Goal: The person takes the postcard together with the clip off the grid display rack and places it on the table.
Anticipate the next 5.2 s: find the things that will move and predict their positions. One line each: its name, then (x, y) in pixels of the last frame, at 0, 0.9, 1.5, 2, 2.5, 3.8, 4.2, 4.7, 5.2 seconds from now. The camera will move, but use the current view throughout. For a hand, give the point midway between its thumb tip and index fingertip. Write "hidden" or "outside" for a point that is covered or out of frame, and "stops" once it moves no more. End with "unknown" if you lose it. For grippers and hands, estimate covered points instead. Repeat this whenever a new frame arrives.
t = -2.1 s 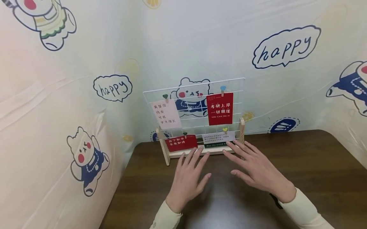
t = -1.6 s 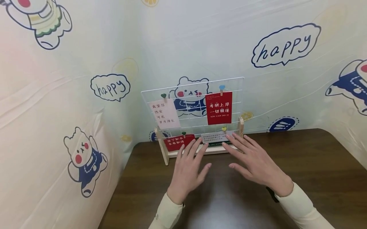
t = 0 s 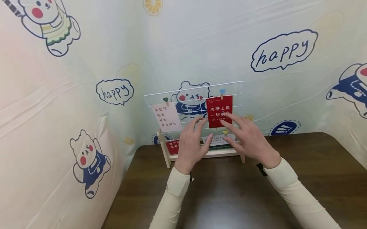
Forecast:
red portrait postcard: (219, 112) (219, 112) (219, 112) (219, 112) (220, 113) (217, 115) (214, 120) (199, 129) (186, 141)
blue heart clip: (222, 93) (222, 93) (222, 93) (222, 92) (222, 93) (221, 92) (227, 95) (227, 113) (223, 129)
left hand: (206, 126) (205, 114) (204, 107) (201, 105) (203, 106) (200, 107) (196, 109) (181, 119) (169, 130)
right hand: (217, 131) (218, 107) (218, 95) (217, 90) (216, 91) (216, 88) (222, 92) (222, 112) (217, 128)

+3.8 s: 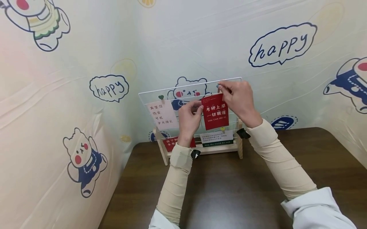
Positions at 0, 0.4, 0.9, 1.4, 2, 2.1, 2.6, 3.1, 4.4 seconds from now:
red portrait postcard: (215, 112) (211, 117) (196, 126) (183, 139) (173, 151) (172, 154) (165, 165) (162, 174) (163, 187)
blue heart clip: (218, 88) (225, 91) (225, 109) (220, 126) (226, 137) (227, 139) (230, 148) (231, 152) hidden
left hand: (197, 104) (193, 106) (178, 116) (166, 127) (156, 140) (154, 143) (148, 153) (145, 162) (147, 176)
right hand: (213, 84) (219, 88) (219, 108) (215, 125) (221, 136) (222, 138) (224, 149) (227, 153) (229, 155)

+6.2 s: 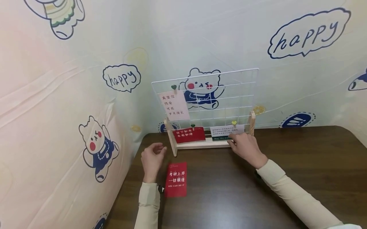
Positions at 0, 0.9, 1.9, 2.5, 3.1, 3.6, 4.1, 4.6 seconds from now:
left hand: (158, 145) (162, 120) (160, 113) stops
right hand: (223, 140) (200, 120) (184, 107) (178, 101) (174, 92) (171, 87) stops

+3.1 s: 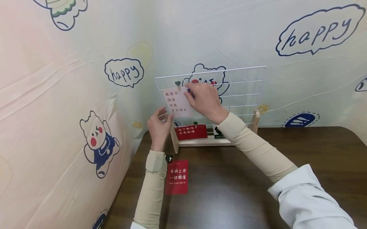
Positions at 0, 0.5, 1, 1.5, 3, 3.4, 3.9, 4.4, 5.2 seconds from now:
pale pink postcard: (177, 102) (177, 102) (177, 102) (178, 102) (178, 104) (178, 104) (178, 106) (186, 113) (193, 133)
green heart clip: (178, 85) (178, 85) (178, 85) (178, 84) (178, 86) (177, 84) (184, 83) (208, 101) (230, 127)
left hand: (163, 110) (163, 110) (163, 110) (165, 110) (166, 113) (166, 114) (166, 115) (172, 122) (178, 141)
right hand: (178, 89) (175, 83) (173, 81) (173, 82) (173, 83) (172, 81) (179, 80) (202, 99) (225, 126)

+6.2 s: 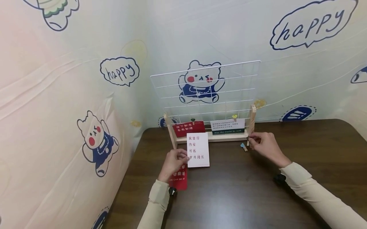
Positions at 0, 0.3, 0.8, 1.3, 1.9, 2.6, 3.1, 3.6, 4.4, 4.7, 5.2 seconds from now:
pale pink postcard: (198, 149) (198, 153) (197, 159) (199, 166) (198, 170) (198, 172) stops
green heart clip: (248, 141) (256, 142) (262, 140) (261, 140) (259, 139) stops
left hand: (183, 157) (184, 161) (183, 166) (184, 174) (184, 177) (183, 179) (183, 179) (183, 180) (181, 160) (179, 153) (177, 144)
right hand: (244, 138) (253, 139) (257, 138) (256, 136) (254, 137) (254, 137) (254, 137) (254, 138) (254, 135) (253, 136) (247, 137)

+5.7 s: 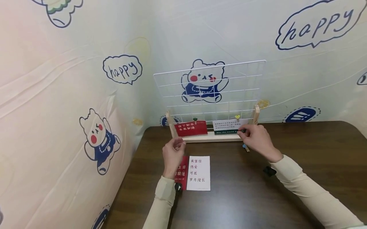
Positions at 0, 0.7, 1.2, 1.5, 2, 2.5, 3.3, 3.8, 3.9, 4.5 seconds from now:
left hand: (178, 140) (176, 132) (176, 129) (176, 129) (175, 128) (174, 129) (173, 131) stops
right hand: (234, 133) (218, 128) (205, 128) (202, 126) (198, 124) (195, 123) (191, 120) stops

